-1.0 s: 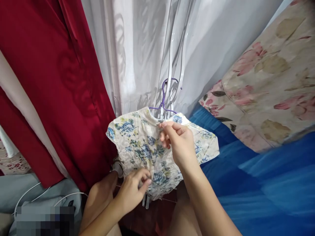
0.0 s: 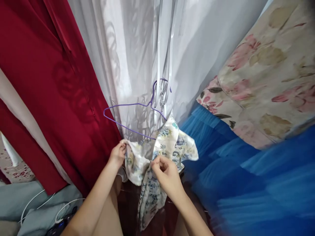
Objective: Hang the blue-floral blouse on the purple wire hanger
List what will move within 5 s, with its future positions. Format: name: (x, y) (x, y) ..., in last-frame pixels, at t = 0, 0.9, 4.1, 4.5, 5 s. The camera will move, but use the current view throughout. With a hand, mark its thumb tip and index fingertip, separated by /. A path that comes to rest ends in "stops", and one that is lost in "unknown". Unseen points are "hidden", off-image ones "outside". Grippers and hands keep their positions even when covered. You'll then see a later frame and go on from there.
white blouse with blue floral print: (158, 161) (182, 178) (175, 173) (153, 170) (170, 165)
right hand: (152, 164)/(157, 170) (211, 143)/(212, 148) unknown

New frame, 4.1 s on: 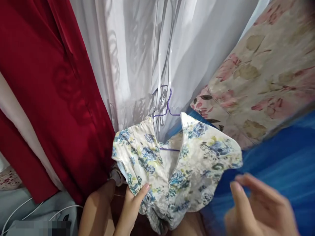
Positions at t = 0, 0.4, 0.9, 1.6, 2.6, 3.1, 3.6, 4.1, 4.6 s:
white blouse with blue floral print: (172, 174) (152, 172) (168, 166) (166, 166) (167, 160) (182, 165) (190, 204) (159, 176) (145, 163)
purple wire hanger: (168, 118) (168, 118) (168, 118) (168, 118) (168, 118) (168, 118) (168, 118) (168, 118) (168, 126)
left hand: (147, 184)/(141, 172) (138, 189)/(130, 175) (158, 198)/(158, 207) (155, 186)/(156, 180) (133, 156)/(139, 160) (180, 188)/(185, 175) (170, 199)/(171, 197) (119, 154)/(122, 149) (115, 137)/(117, 135)

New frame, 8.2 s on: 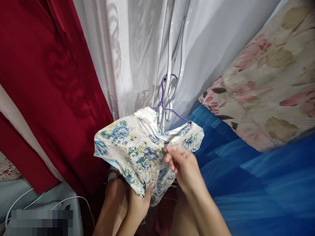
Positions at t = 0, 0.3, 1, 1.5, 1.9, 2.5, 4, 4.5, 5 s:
white blouse with blue floral print: (148, 154) (146, 153) (169, 163) (155, 153) (163, 189) (220, 219) (154, 159) (167, 169) (167, 166)
purple wire hanger: (162, 111) (162, 111) (162, 111) (162, 111) (162, 111) (162, 111) (154, 109) (159, 114) (146, 100)
left hand: (151, 186)/(145, 173) (150, 190)/(145, 176) (177, 127)/(178, 126) (92, 120)/(97, 123) (147, 148)/(149, 150) (172, 230)/(172, 231) (114, 99)/(120, 99) (121, 111)/(116, 114) (125, 113)/(126, 109)
right hand: (165, 147)/(163, 155) (170, 109)/(167, 116) (182, 127)/(179, 134) (164, 158)/(165, 167) (163, 180)/(166, 181) (232, 166)/(261, 175) (181, 132)/(181, 140) unknown

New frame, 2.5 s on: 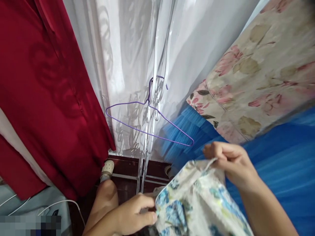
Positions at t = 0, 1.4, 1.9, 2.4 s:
white blouse with blue floral print: (197, 205) (142, 155) (155, 165) (152, 161)
purple wire hanger: (148, 117) (143, 109) (147, 114) (135, 101)
left hand: (157, 220)/(158, 221) (104, 99)/(110, 99) (111, 111)/(107, 114) (115, 113)/(116, 109)
right hand: (207, 158)/(229, 165) (165, 129)/(166, 137) unknown

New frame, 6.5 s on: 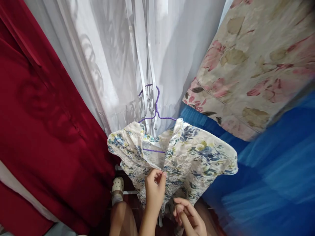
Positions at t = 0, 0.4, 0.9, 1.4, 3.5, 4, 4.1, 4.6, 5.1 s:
white blouse with blue floral print: (170, 164) (164, 163) (169, 172) (171, 168) (170, 169) (176, 159) (179, 161) (197, 216) (165, 211)
left hand: (165, 173)/(165, 180) (185, 204)/(182, 215) (172, 130)/(173, 139) (165, 145)/(165, 148) (113, 152)/(118, 151) (174, 181)/(166, 164) (174, 179)/(168, 164) (214, 222)/(209, 191) (144, 218)/(141, 215)
right hand: (178, 206)/(174, 197) (174, 203)/(167, 202) (170, 198)/(168, 209) (177, 187)/(172, 187) (162, 213)/(167, 218) (172, 169)/(178, 144) (183, 161)/(196, 141) (186, 184)/(180, 202) (182, 182)/(186, 186)

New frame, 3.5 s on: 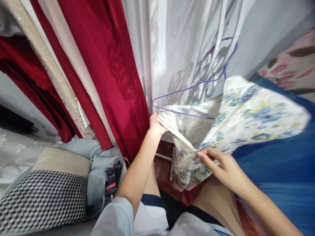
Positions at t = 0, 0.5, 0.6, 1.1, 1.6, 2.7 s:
white blouse with blue floral print: (217, 131) (227, 125) (230, 127) (235, 165) (201, 156) (192, 133)
left hand: (161, 111)/(165, 110) (219, 138)/(212, 128) (220, 137)/(214, 129) (256, 168)/(260, 153) (180, 156)/(176, 156) (151, 109)/(154, 109)
right hand: (198, 156)/(200, 162) (219, 131)/(235, 113) (234, 130)/(262, 117) (230, 146)/(218, 156) (228, 141)/(233, 144) (226, 123)/(221, 125)

